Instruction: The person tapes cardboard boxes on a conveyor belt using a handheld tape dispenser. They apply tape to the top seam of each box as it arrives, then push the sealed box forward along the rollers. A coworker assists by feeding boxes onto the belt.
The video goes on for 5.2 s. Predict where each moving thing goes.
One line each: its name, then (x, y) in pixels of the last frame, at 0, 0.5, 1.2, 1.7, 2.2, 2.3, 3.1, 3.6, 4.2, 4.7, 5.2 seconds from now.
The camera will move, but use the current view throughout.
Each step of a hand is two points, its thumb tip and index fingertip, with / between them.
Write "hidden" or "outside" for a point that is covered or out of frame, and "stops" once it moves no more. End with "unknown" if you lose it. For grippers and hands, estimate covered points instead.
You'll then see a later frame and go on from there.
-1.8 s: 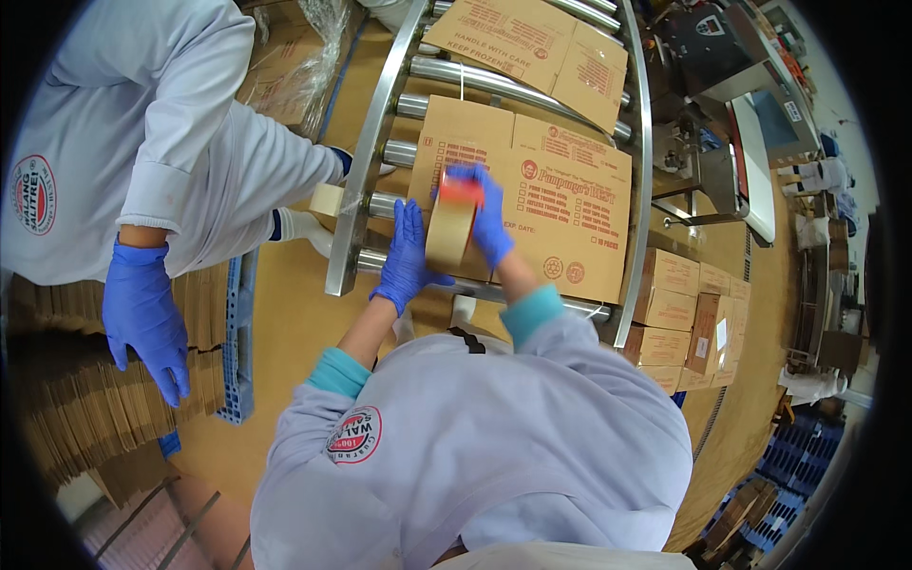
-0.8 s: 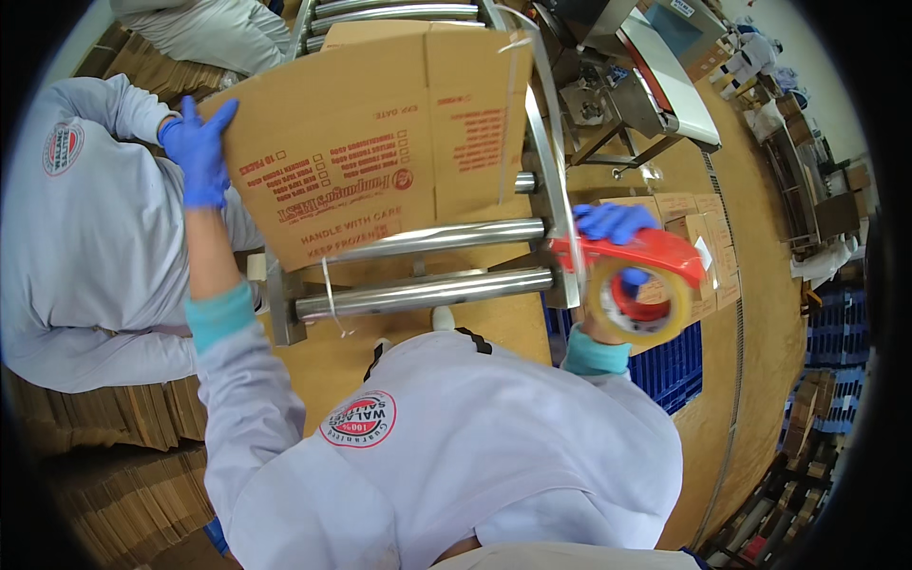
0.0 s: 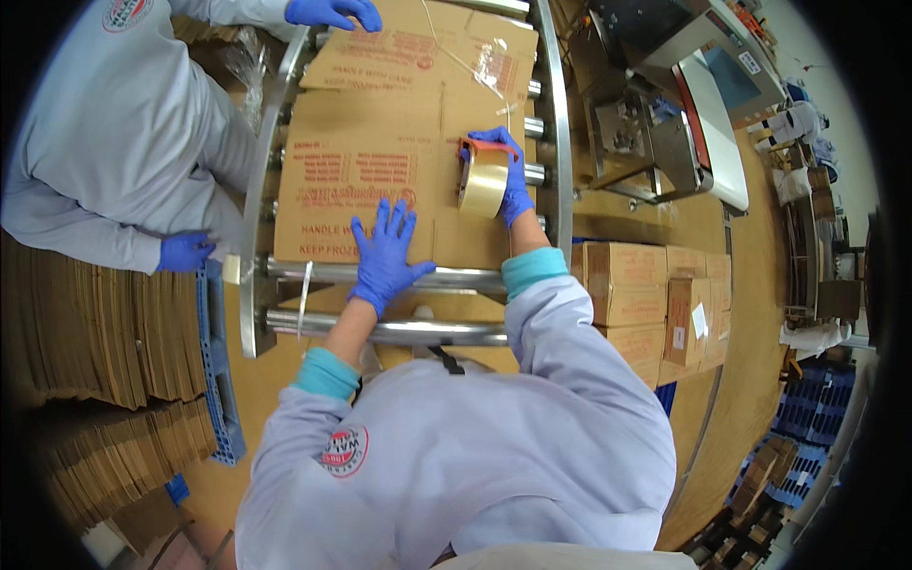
red tape dispenser with clear tape roll: (484, 174) (530, 183) (488, 257) (566, 252) (549, 254) (553, 252) (619, 334) (607, 423) (528, 338) (594, 435) (609, 464)
flattened cardboard box with red print: (399, 178) (403, 179) (403, 179) (404, 172) (355, 99) (326, 86) outside (443, 50) stops
bunch of white plastic straps: (477, 78) (477, 78) (477, 78) (477, 78) (477, 78) (477, 78) (618, 192) (591, 292) (494, 251) (529, 320) (550, 376)
left hand: (431, 267)/(409, 213) (431, 267)/(408, 214) (433, 266)/(409, 214) (324, 212)/(285, 195) (192, 182)/(192, 161) (148, 183)/(147, 160) (133, 90)/(135, 78) (272, 45)/(252, 50) (388, 206)/(401, 205) (545, 281)/(569, 288) (576, 433)/(553, 424)
right hand: (491, 142)/(479, 144) (510, 152)/(533, 137) (480, 212)/(472, 213) (533, 239)/(526, 221) (528, 240)/(523, 214) (537, 234)/(521, 200) (635, 325)/(629, 297) (630, 394)/(636, 361) (502, 334)/(498, 280) (600, 435)/(590, 404) (615, 454)/(592, 383)

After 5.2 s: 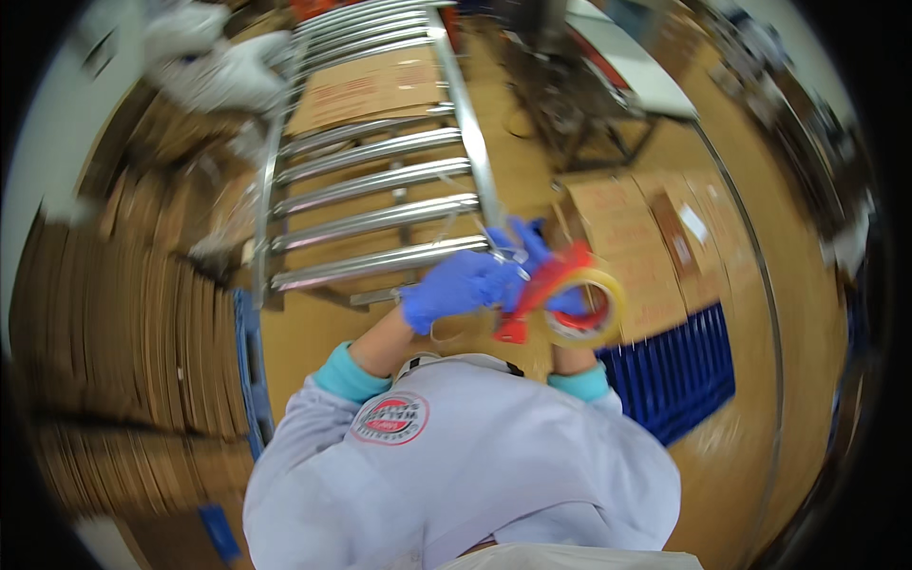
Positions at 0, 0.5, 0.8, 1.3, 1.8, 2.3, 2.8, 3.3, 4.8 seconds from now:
red tape dispenser with clear tape roll: (570, 299) (558, 346) (543, 356) (494, 346) (619, 283) (631, 283) (667, 265) stops
bunch of white plastic straps: (492, 254) (454, 280) (441, 276) (418, 298) (453, 257) (565, 212) (580, 191) (606, 195) (637, 168)
left hand: (503, 261)/(497, 283) (404, 219)/(405, 249) (413, 260)/(351, 201) (385, 264)/(402, 288) (385, 188)/(398, 200) (561, 138)/(571, 144) (587, 132)/(591, 140) (613, 175)/(617, 172) (631, 218)/(635, 186)
right hand: (565, 278)/(517, 229) (532, 350)/(528, 310) (514, 357)/(522, 334) (494, 317)/(463, 305) (614, 264)/(604, 257) (634, 280)/(648, 279) (599, 211)/(589, 206) (607, 172)/(607, 174) (635, 170)/(638, 160)

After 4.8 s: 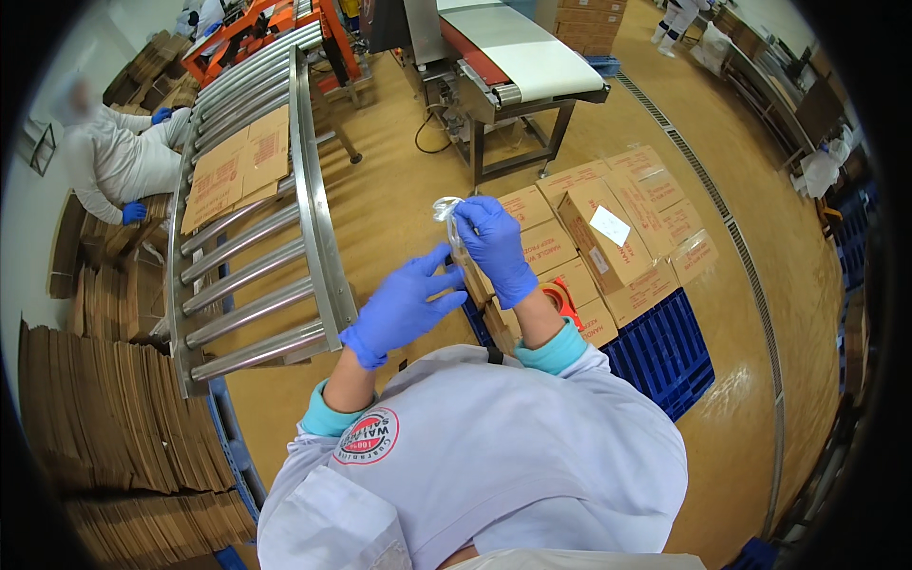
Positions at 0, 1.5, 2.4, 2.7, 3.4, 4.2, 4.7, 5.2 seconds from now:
red tape dispenser with clear tape roll: (557, 302) (557, 302) hidden hidden (548, 305) (338, 266) (141, 298) (127, 297)
bunch of white plastic straps: (450, 221) (530, 230) (526, 257) stops
bunch of white plastic straps: hidden hidden hidden hidden hidden (146, 293) (158, 316) (152, 320)
left hand: (447, 289)/(450, 246) (345, 214)/(341, 196) (214, 113)/(196, 109) (572, 189)/(557, 157) (424, 354)/(420, 337) (155, 311)/(140, 311) (163, 321)/(172, 317) (153, 339)/(159, 346)
right hand: (455, 219)/(455, 206) (561, 236)/(567, 233) (292, 414)/(262, 375) (524, 43)/(517, 42) (551, 308)/(570, 306) (410, 201)/(392, 200) (145, 298)/(131, 288) (146, 280)/(142, 272)

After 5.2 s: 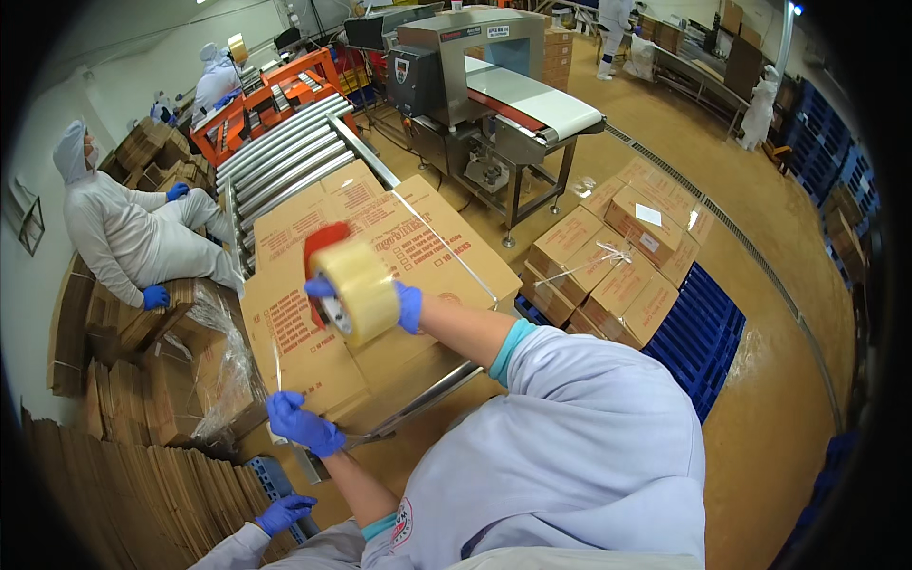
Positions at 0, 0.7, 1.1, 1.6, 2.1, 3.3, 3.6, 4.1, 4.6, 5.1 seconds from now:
red tape dispenser with clear tape roll: (349, 285) (670, 275) (713, 306) (636, 237) (455, 197) (468, 191) (443, 241) (430, 214) (393, 246) (383, 284)
bunch of white plastic straps: (278, 373) hidden hidden (402, 237) (413, 255) (356, 286) (372, 403) (515, 533) outside (509, 495)
left hand: (280, 400)/(292, 408) (444, 237)/(445, 235) (490, 215)/(488, 220) (408, 253)/(412, 259) (427, 254)/(431, 255) (371, 289)/(382, 289) (390, 398)/(411, 403) outside outside (514, 506)/(521, 500)
right hand: (322, 292)/(313, 282) (647, 261)/(657, 253) (690, 288)/(701, 275) (612, 219)/(614, 213) (444, 220)/(426, 198) (442, 195)/(431, 179) (433, 255)/(413, 244) (427, 230)/(411, 226) (394, 252)/(380, 232) (369, 281)/(363, 251)

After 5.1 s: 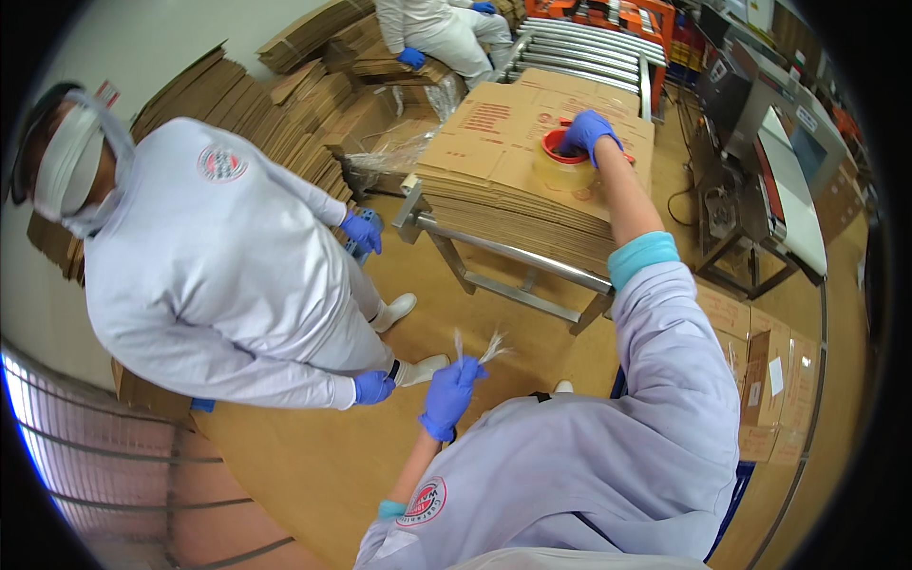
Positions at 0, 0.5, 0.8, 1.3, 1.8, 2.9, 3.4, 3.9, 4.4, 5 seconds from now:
bunch of white plastic straps: (477, 352) (461, 313) (504, 313) (523, 321) (521, 294) (447, 339) (450, 352) (541, 318) (728, 349) (695, 335)
left hand: (470, 361)/(477, 371) (360, 264)/(377, 289) (374, 300)/(380, 322) (441, 346)/(444, 348) (529, 339)/(533, 338) (438, 328)/(472, 318) (447, 356)/(467, 377) (490, 342)/(504, 330) (437, 349)/(437, 346) (428, 218)/(431, 202)
right hand: (562, 144)/(575, 127) (553, 335)/(549, 339) (636, 298)/(635, 302) (631, 201)/(621, 239) (623, 192)/(618, 235) (472, 335)/(476, 302) (469, 348)/(442, 344) (599, 290)/(596, 286) (744, 394)/(744, 393) (744, 218)/(740, 210)

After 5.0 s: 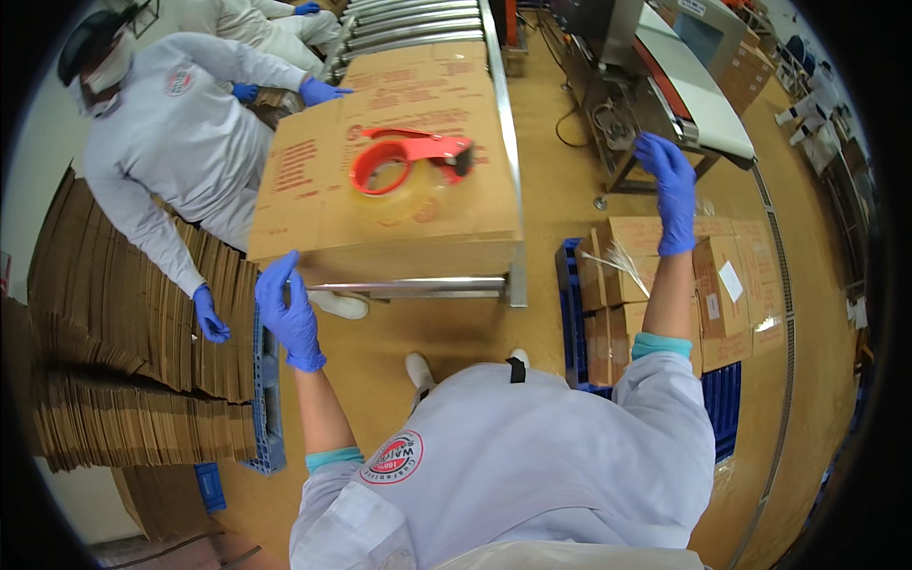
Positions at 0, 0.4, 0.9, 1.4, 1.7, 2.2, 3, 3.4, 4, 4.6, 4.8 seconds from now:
red tape dispenser with clear tape roll: (403, 172) (391, 180) (428, 139) (379, 175) (385, 161) (385, 81) (252, 140) (283, 134) (350, 56) (286, 80) (298, 133)
left hand: (296, 274)/(291, 257) (289, 243)/(262, 216) (319, 233)/(303, 190) (362, 192)/(346, 149) (379, 191)/(380, 184) (268, 143)/(295, 139) (263, 155)/(251, 157) (284, 160)/(281, 141) (241, 230)/(225, 223) (245, 194)/(268, 175) (257, 148)/(271, 124)
right hand: (652, 147)/(644, 138) (421, 177)/(431, 152) (452, 123)/(455, 99) (420, 126)/(417, 124) (424, 122)/(422, 122) (440, 61)/(431, 74) (302, 120)/(305, 109) (339, 105)/(337, 111) (392, 58)/(391, 31) (323, 69)/(331, 59) (329, 117)/(341, 101)

